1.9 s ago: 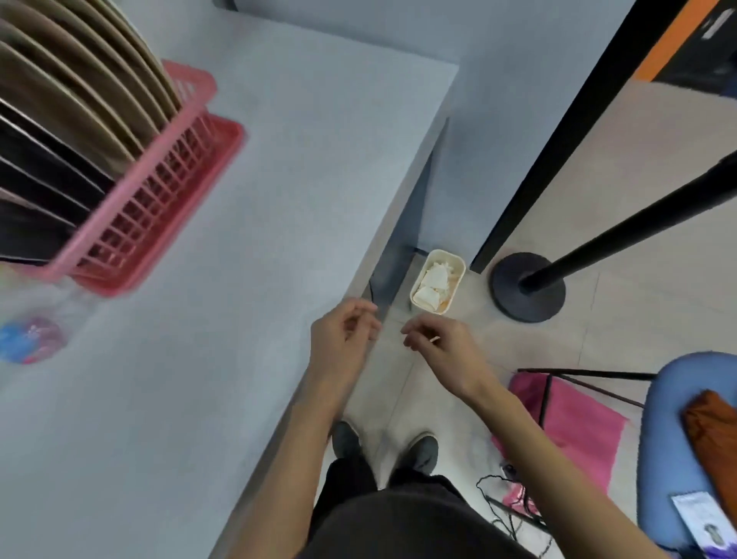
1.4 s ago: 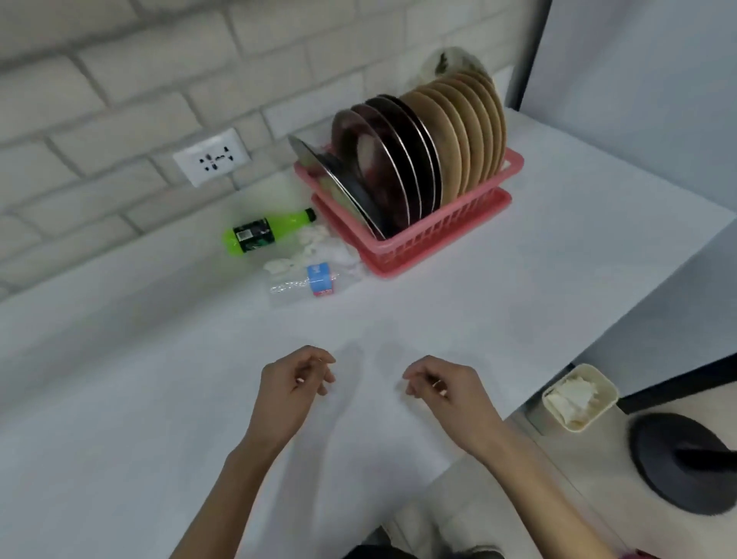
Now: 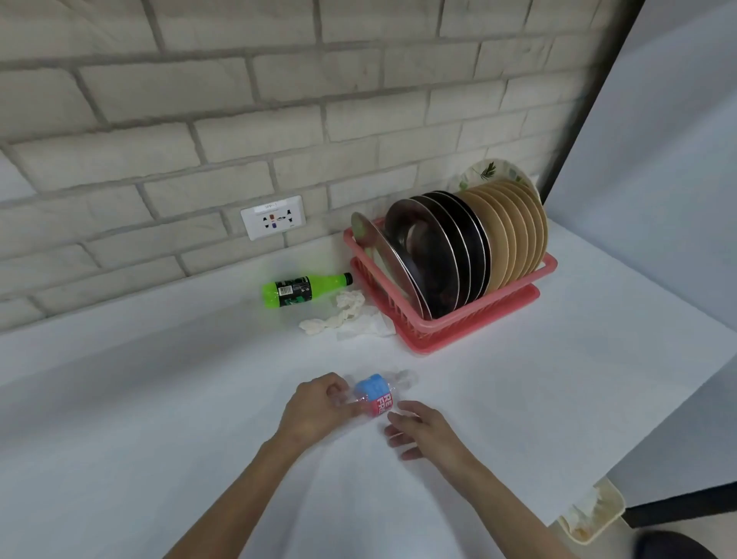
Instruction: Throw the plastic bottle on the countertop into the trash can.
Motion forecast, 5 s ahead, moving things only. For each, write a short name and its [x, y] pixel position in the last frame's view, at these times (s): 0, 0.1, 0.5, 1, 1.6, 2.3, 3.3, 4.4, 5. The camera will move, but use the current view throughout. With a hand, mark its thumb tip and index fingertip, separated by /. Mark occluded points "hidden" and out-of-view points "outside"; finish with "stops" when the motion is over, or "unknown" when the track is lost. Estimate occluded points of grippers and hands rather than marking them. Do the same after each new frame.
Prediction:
clear plastic water bottle with blue and red label: [368, 396] [377, 400] [402, 396] [420, 416] [413, 449] [611, 558] outside [597, 509] [600, 509]
green soda bottle with black cap: [304, 288] [304, 288] [304, 288] [305, 285] [263, 349] [539, 476] [668, 507] [591, 495] [585, 489]
left hand: [374, 405]/[350, 394] [376, 408]/[362, 399] [332, 327]/[338, 323] [298, 304]/[303, 279] [281, 366]/[264, 355] [550, 497]/[537, 458] [669, 524]/[658, 502] [585, 505]/[579, 485] [564, 503]/[579, 495]
right hand: [388, 416]/[393, 408] [383, 403]/[387, 399] [402, 393]/[404, 384] [423, 415]/[425, 409] [414, 445]/[420, 436] [622, 551]/[618, 544] outside [596, 502]/[613, 502] [592, 523]/[600, 508]

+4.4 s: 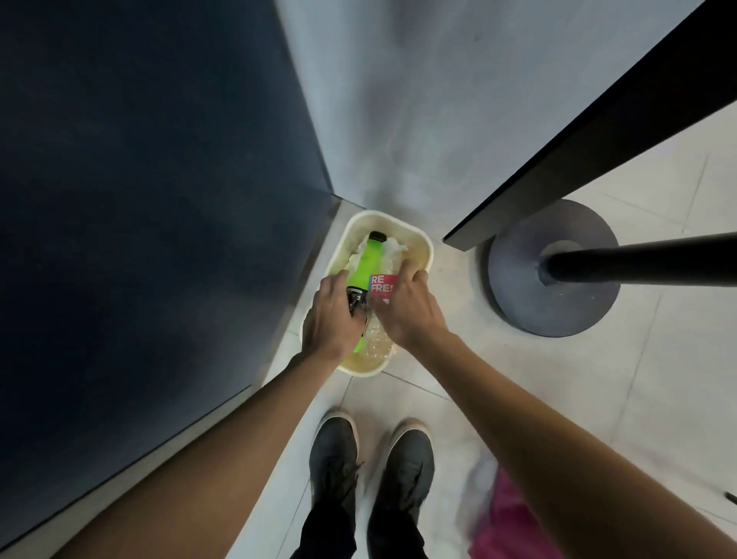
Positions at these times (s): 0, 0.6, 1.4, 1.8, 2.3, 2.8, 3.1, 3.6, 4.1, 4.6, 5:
left hand: [363, 303]/[348, 270] [335, 319]/[359, 284] [311, 439]/[336, 380] unknown
right hand: [372, 293]/[408, 262] [385, 322]/[394, 282] [406, 431]/[389, 363] unknown

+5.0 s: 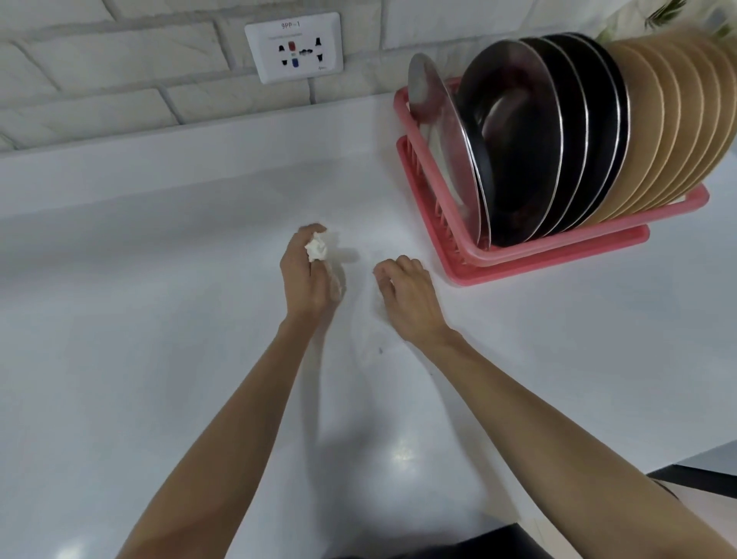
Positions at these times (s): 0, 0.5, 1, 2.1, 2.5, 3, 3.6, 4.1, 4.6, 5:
twisted crumpled off-white tissue: [319, 254] [316, 254] [331, 269] [453, 409] outside hidden hidden hidden hidden [570, 454]
thin white tissue sheet: [389, 276] [390, 282] [392, 288] [558, 434] outside hidden hidden hidden [633, 477] [601, 452]
left hand: [316, 261]/[329, 234] [323, 245]/[333, 257] [341, 244]/[328, 274] [457, 397]/[482, 404] [661, 538]/outside outside outside [735, 467]/outside [613, 446]/[614, 453] [566, 459]/[576, 459]
right hand: [382, 273]/[378, 275] [376, 300]/[374, 277] [377, 280]/[400, 296] [539, 428]/[535, 444] outside outside outside outside [638, 471]/[628, 477] [610, 452]/[601, 447]

